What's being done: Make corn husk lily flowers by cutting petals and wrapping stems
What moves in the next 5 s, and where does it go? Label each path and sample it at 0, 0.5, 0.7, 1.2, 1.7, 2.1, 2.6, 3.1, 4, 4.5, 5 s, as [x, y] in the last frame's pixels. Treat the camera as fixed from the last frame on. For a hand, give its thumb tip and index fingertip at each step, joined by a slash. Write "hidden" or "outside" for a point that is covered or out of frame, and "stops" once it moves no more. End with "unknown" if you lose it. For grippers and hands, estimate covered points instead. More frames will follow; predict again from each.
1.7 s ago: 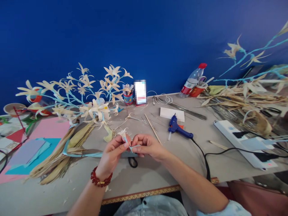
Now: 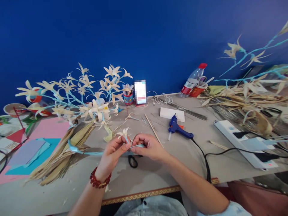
single corn husk lily flower: [125, 135] [127, 136] [128, 136] [128, 137] [128, 135] [125, 136] [125, 137] [126, 135] [127, 135] [128, 136] [127, 180]
light blue ribbon strip: [96, 154] [96, 153] [96, 153] [96, 154] [97, 152] [97, 153] [97, 154] [97, 153] [98, 154] [96, 153] [92, 159]
left hand: [130, 143]/[130, 145] [130, 144]/[130, 148] [131, 145]/[131, 149] [131, 146]/[131, 151] [131, 144]/[129, 145] [130, 143]/[131, 146] [129, 146]/[131, 148] [130, 145]/[130, 146] [131, 144]/[131, 146] [132, 146]/[133, 149] [119, 176]/[125, 173]
right hand: [131, 151]/[134, 147] [131, 151]/[133, 151] [131, 151]/[132, 151] [132, 155]/[132, 154] [134, 149]/[136, 152] [131, 150]/[134, 151] [132, 153]/[136, 152] [133, 150]/[134, 149] [136, 143]/[138, 148] [136, 150]/[139, 148] [135, 164]/[135, 162]

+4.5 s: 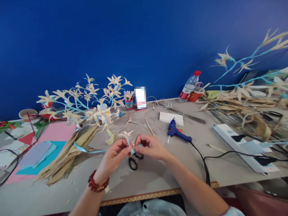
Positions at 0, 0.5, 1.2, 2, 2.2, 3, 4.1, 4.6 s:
single corn husk lily flower: [127, 137] [126, 177] [112, 161] [117, 145] [123, 146] [126, 147] stops
light blue ribbon strip: [99, 151] [94, 158] [88, 162] [86, 163] [89, 162] [93, 159] [93, 155] [93, 155]
black-handled scissors: [134, 160] [134, 160] [138, 159] [153, 189] [150, 188] [145, 178] [144, 174] [144, 175]
left hand: [131, 146]/[132, 149] [119, 174]/[125, 171] [111, 171]/[112, 170] [121, 153]/[123, 156] [127, 155]/[129, 157] [132, 157]/[132, 160] [131, 154]/[131, 157] [132, 155]/[131, 158]
right hand: [135, 149]/[137, 149] [133, 163]/[133, 162] [143, 163]/[144, 160] [156, 211]/[161, 197] [146, 203]/[157, 198] [141, 188]/[150, 187] [138, 185]/[149, 181] [137, 185]/[149, 182]

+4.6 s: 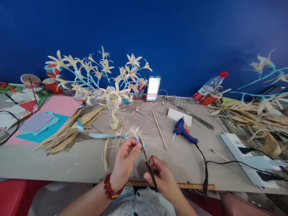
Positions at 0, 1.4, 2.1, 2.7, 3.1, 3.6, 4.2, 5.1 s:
single corn husk lily flower: [135, 133] [137, 132] [134, 131] [136, 131] [130, 129] [139, 124] [139, 117] [141, 123]
black-handled scissors: [148, 165] [147, 163] [147, 159] [147, 159] [149, 152] [149, 147] stops
left hand: [141, 144]/[140, 146] [141, 143]/[140, 145] [140, 141]/[139, 143] [140, 142]/[139, 144] [135, 136]/[135, 140] [144, 133]/[143, 138] [144, 126]/[143, 128] [148, 132]/[146, 132]
right hand: [142, 173]/[153, 173] [140, 171]/[152, 169] [139, 165]/[152, 166] [140, 167]/[151, 166] [142, 154]/[152, 156] [151, 152]/[153, 143] [147, 131]/[147, 135] [150, 135]/[151, 137]

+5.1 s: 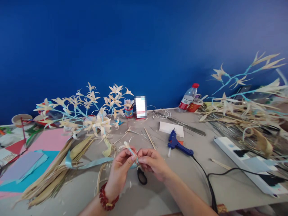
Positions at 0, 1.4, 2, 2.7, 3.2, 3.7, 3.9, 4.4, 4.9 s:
single corn husk lily flower: [128, 147] [128, 149] [129, 153] [127, 150] [126, 148] [123, 146] [122, 147] [124, 148] [125, 149]
blue hot glue gun: [176, 143] [176, 143] [176, 143] [175, 142] [193, 135] [161, 180] [154, 182] [156, 157] [147, 149]
left hand: [136, 156]/[134, 156] [136, 157]/[137, 156] [137, 159]/[137, 159] [134, 156]/[135, 156] [134, 154]/[135, 157] [131, 152]/[131, 156] [131, 153]/[131, 157] [133, 154]/[132, 158] [134, 156]/[133, 159]
right hand: [138, 160]/[141, 161] [140, 160]/[141, 161] [141, 162]/[143, 165] [180, 150]/[179, 141] [193, 138]/[185, 135] [160, 190]/[156, 180] [155, 189]/[150, 181] [146, 164]/[147, 160] [137, 158]/[139, 156]

